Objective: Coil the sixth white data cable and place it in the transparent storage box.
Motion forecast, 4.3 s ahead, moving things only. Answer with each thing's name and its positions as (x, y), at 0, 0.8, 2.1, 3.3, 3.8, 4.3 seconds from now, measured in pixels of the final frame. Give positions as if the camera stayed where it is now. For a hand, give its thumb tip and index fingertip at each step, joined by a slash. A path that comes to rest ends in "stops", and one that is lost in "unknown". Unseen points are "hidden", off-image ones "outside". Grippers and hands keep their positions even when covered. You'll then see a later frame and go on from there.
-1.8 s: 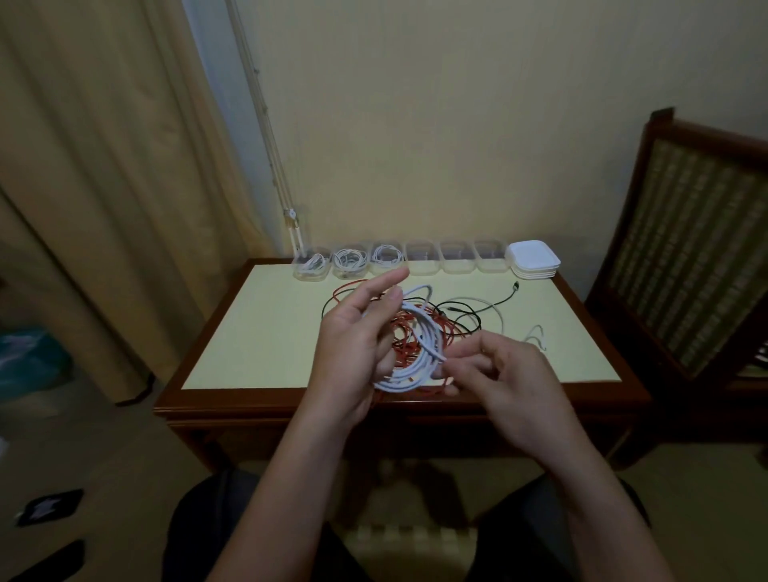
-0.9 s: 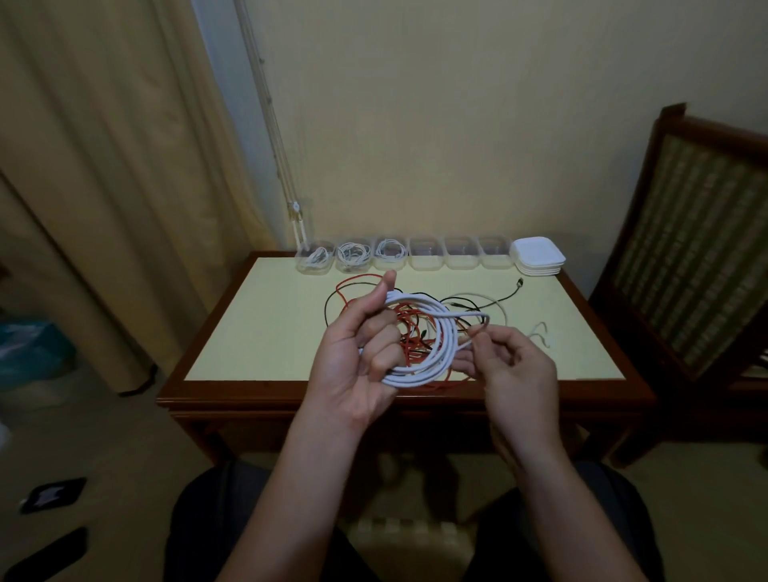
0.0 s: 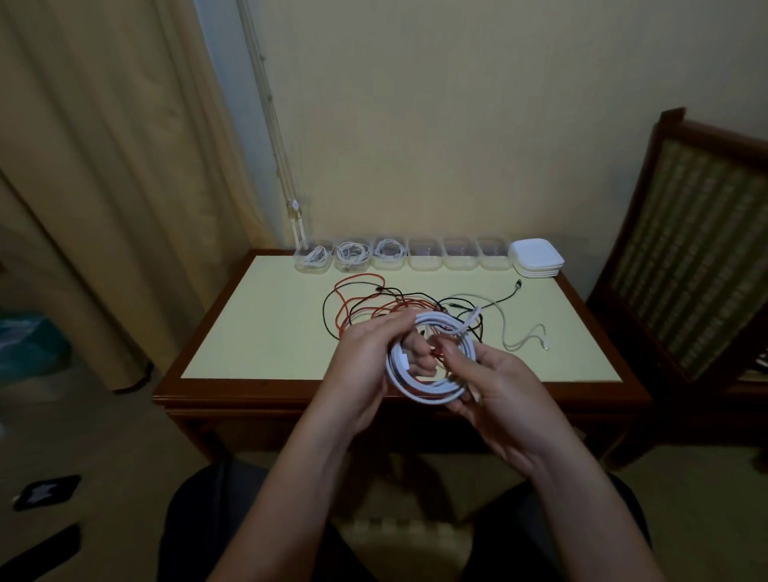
white data cable: (431, 358) (384, 343) (439, 347) (400, 357) (425, 353) (435, 354)
left hand: (411, 314)/(432, 321) (369, 299)/(380, 290) (410, 303)/(425, 310) (390, 300)/(392, 300) (410, 303)/(414, 304) (408, 308)/(421, 313)
right hand: (441, 348)/(421, 345) (492, 372)/(491, 409) (455, 356)/(451, 348) (477, 378)/(478, 419) (463, 370)/(456, 367) (448, 365)/(441, 354)

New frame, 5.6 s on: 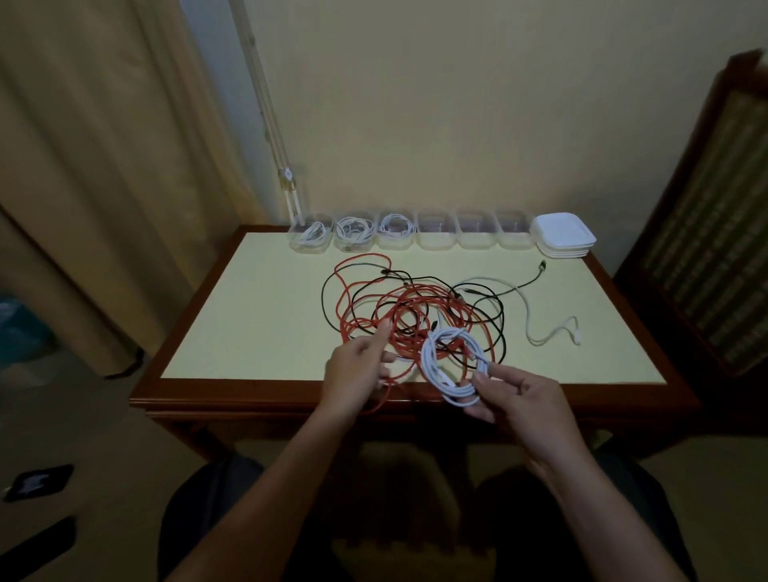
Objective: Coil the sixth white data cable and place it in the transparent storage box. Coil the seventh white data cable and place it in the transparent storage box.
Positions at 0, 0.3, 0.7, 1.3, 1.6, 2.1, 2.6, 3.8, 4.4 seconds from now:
white data cable: (455, 365) (452, 322) (427, 263) (393, 219) (389, 228) (395, 225) stops
white data cable: (527, 312) (527, 312) (527, 312) (527, 312) (527, 312) (527, 312) (527, 312) (510, 249) (506, 139)
tangle of red and black cables: (410, 318) (410, 318) (410, 318) (410, 318) (410, 318) (410, 318) (398, 298) (413, 255) (472, 205)
left hand: (387, 317)/(394, 345) (323, 336)/(311, 332) (327, 305)/(310, 295) (334, 282)/(314, 273) (335, 283)/(314, 272) (334, 282)/(314, 275) (339, 286)/(318, 284) (400, 300)/(391, 280) (480, 220)/(472, 232)
right hand: (473, 379)/(473, 368) (466, 327)/(476, 323) (436, 263)/(438, 255) (403, 219)/(402, 212) (391, 227)/(399, 229) (417, 272)/(426, 253) (433, 331)/(448, 313) (523, 265)/(517, 275) (536, 125)/(533, 120)

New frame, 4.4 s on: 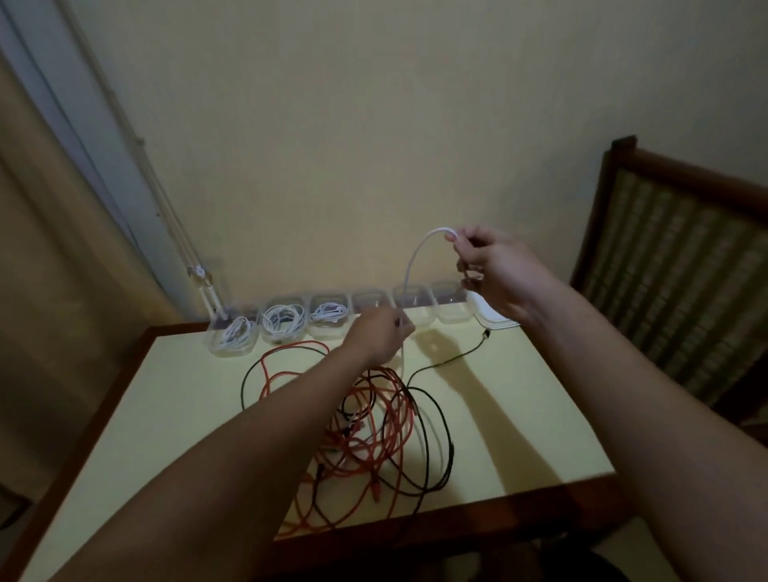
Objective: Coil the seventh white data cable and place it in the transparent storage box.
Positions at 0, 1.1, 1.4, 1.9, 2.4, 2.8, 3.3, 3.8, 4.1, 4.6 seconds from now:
white data cable: (426, 238) (452, 232) (455, 233) (469, 225) (477, 242) (486, 241) (507, 190) (494, 232) (492, 235) (521, 175)
left hand: (411, 326)/(404, 338) (414, 234)/(424, 232) (443, 239)/(446, 241) (410, 200)/(408, 206) (479, 241)/(477, 241) (422, 339)/(420, 351) (439, 164)/(441, 162) (441, 298)/(437, 313) (407, 324)/(403, 336) (427, 158)/(433, 162)
right hand: (450, 244)/(445, 242) (474, 255)/(550, 225) (477, 233)/(468, 254) (547, 278)/(530, 293) (492, 238)/(479, 256) (537, 232)/(518, 248) (509, 291)/(511, 282) (525, 229)/(513, 251) (535, 248)/(521, 265) (512, 296)/(511, 299)

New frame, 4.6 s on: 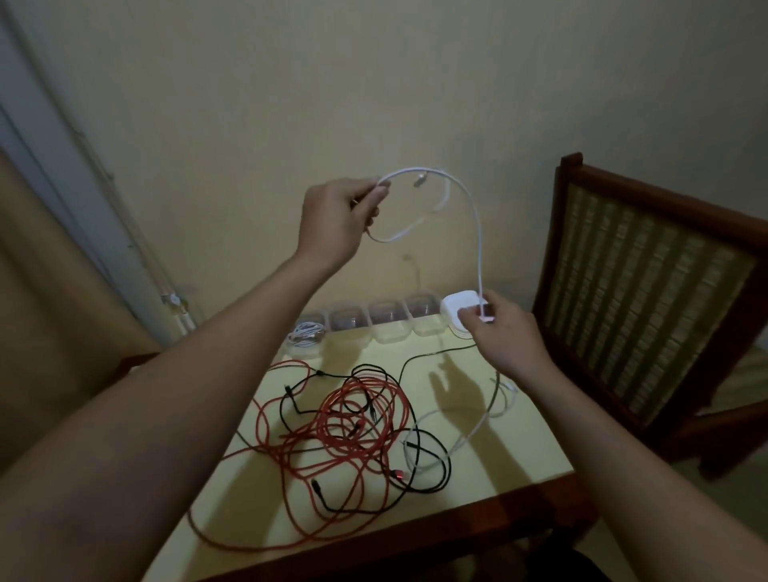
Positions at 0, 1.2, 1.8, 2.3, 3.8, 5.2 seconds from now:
white data cable: (468, 198) (385, 463) (363, 540) (364, 577) outside outside
left hand: (379, 187)/(386, 190) (353, 468)/(376, 470) outside/(276, 553) (147, 581)/(182, 504) outside outside/(188, 523)
right hand: (467, 308)/(467, 311) (399, 444)/(389, 417) (434, 515)/(421, 540) outside outside outside

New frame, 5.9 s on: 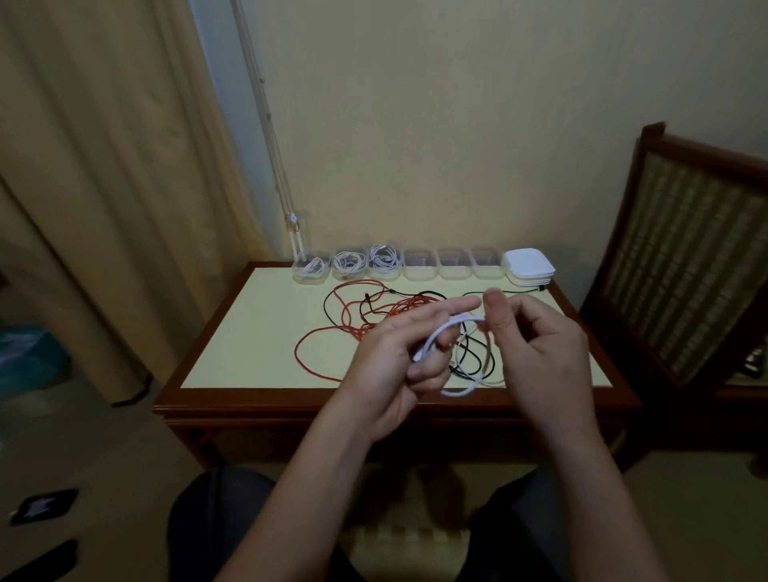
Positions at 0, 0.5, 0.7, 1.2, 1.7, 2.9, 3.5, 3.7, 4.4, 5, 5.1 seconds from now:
white data cable: (456, 354) (446, 352) (455, 350) (433, 345) (321, 294) (441, 360) (444, 356) (443, 355) (408, 335) (331, 315) (341, 317)
left hand: (448, 319)/(478, 304) (434, 286)/(473, 287) (434, 290)/(454, 343) (408, 283)/(450, 286) (280, 269)/(294, 248) (436, 321)/(464, 313) (437, 304)/(467, 297) (423, 296)/(466, 297) (370, 289)/(402, 277) (303, 292)/(308, 277) (313, 287)/(320, 270)
right hand: (494, 293)/(484, 331) (467, 292)/(447, 339) (477, 295)/(456, 340) (460, 299)/(461, 355) (537, 309)/(550, 344) (468, 302)/(457, 323) (461, 301)/(448, 344) (452, 302)/(459, 355) (454, 309)/(449, 336) (474, 336)/(474, 353) (468, 333)/(468, 357)

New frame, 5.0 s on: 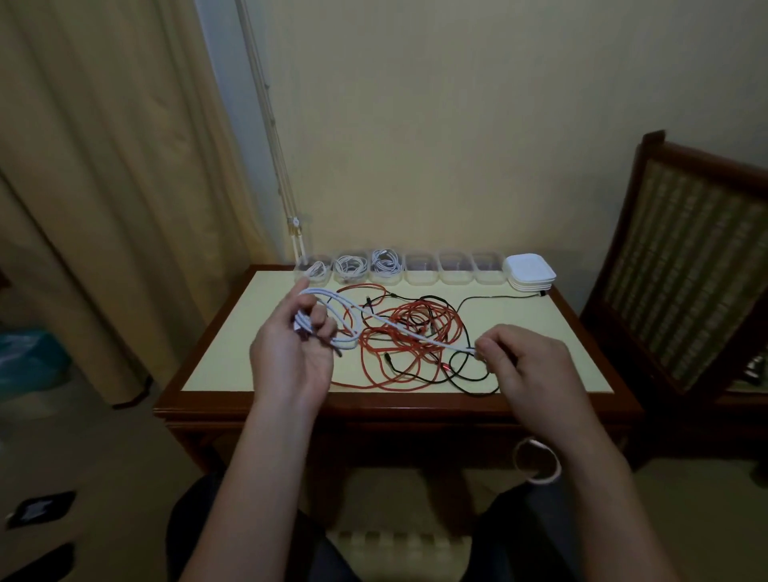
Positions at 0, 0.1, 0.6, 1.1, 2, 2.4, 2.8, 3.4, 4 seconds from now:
white data cable: (336, 319) (346, 322) (442, 363) (440, 361) (367, 316) (339, 309) (418, 346) (435, 372) (401, 348)
left hand: (308, 296)/(313, 282) (319, 292)/(326, 274) (427, 309)/(458, 311) (416, 299)/(463, 296) (326, 274)/(358, 264) (308, 284)/(325, 267) (410, 321)/(415, 295) (428, 313)/(463, 318) (383, 294)/(405, 301)
right hand: (479, 341)/(478, 358) (473, 339)/(472, 363) (463, 310)/(462, 338) (462, 298)/(430, 329) (477, 317)/(479, 350) (472, 344)/(478, 358) (439, 345)/(441, 363) (449, 319)/(427, 345) (423, 356)/(422, 333)

